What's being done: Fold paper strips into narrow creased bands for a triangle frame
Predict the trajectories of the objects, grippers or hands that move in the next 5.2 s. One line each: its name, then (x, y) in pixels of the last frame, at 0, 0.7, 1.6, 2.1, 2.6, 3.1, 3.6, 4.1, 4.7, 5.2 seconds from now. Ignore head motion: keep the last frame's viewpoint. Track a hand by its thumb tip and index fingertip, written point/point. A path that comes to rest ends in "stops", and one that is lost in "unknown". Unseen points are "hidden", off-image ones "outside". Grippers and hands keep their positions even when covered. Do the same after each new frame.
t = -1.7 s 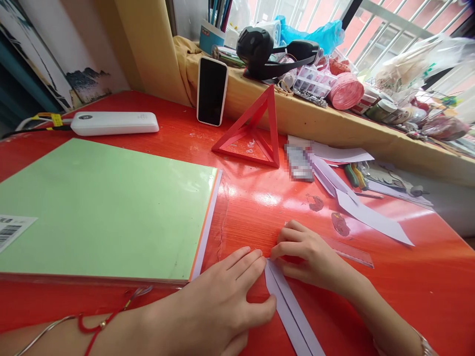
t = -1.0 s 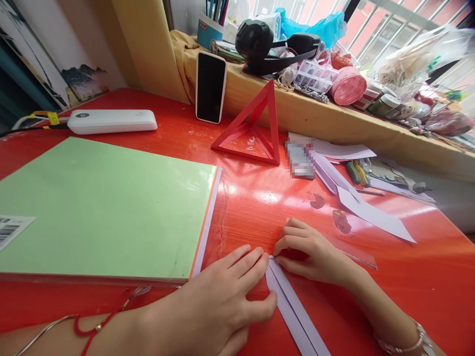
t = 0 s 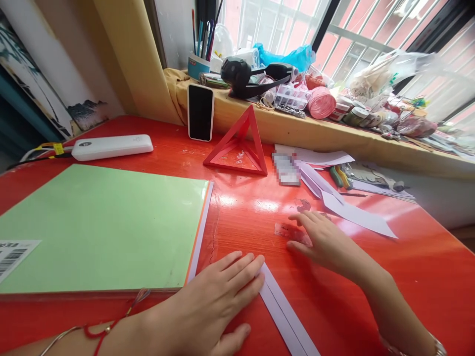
folded lilac paper strip: (286, 314) (286, 314) (286, 314) (286, 314) (286, 314) (286, 314) (288, 281) (288, 278) (287, 275) (288, 272)
clear plastic ruler: (312, 237) (309, 278) (306, 249) (298, 239) (303, 241) (303, 236) (309, 219) stops
left hand: (242, 328)/(266, 281) (241, 328)/(272, 285) (258, 329)/(278, 300) (260, 327)/(277, 303) (261, 322)/(277, 297) (259, 328)/(276, 300) (257, 288)/(257, 294) (248, 277)/(244, 300) (245, 268)/(254, 277) (243, 277)/(257, 282)
right hand: (289, 238)/(287, 226) (293, 248)/(285, 216) (280, 261)/(255, 259) (270, 263)/(257, 271) (266, 265)/(251, 261) (275, 264)/(264, 273) (301, 219)/(279, 211) (288, 297)/(277, 297) (285, 273)/(284, 281) (339, 289)/(333, 291)

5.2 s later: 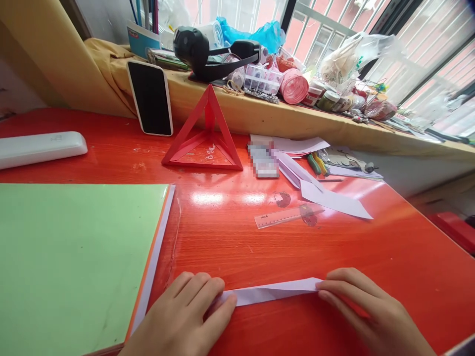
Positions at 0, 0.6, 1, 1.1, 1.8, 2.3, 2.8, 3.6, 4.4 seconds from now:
folded lilac paper strip: (263, 293) (268, 291) (268, 290) (268, 293) (270, 308) (272, 312) (269, 309) (283, 332) (275, 343)
clear plastic ruler: (289, 215) (289, 215) (289, 215) (289, 215) (289, 215) (289, 215) (289, 215) (296, 234) (300, 249)
left hand: (210, 309)/(231, 305) (220, 293)/(229, 294) (213, 296)/(215, 309) (210, 293)/(213, 313) (228, 330)/(241, 326) outside/(264, 312) unknown
right hand: (323, 293)/(317, 295) (317, 280)/(327, 288) (332, 296)/(324, 297) (329, 300)/(320, 302) (343, 308)/(319, 305) (281, 341)/(272, 299) (312, 309)/(298, 273) (290, 230)/(285, 228) (267, 249)/(257, 239)

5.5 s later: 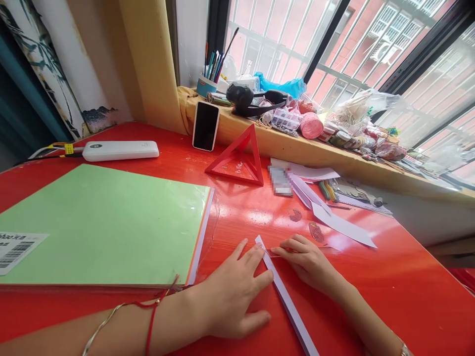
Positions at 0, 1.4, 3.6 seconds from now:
folded lilac paper strip: (285, 296) (285, 296) (288, 276)
clear plastic ruler: (298, 251) (358, 342) (334, 281)
left hand: (273, 320)/(270, 277) (272, 314)/(272, 277) (268, 302)/(293, 296)
right hand: (288, 252)/(268, 253) outside/(318, 349) (334, 327)/(325, 325)

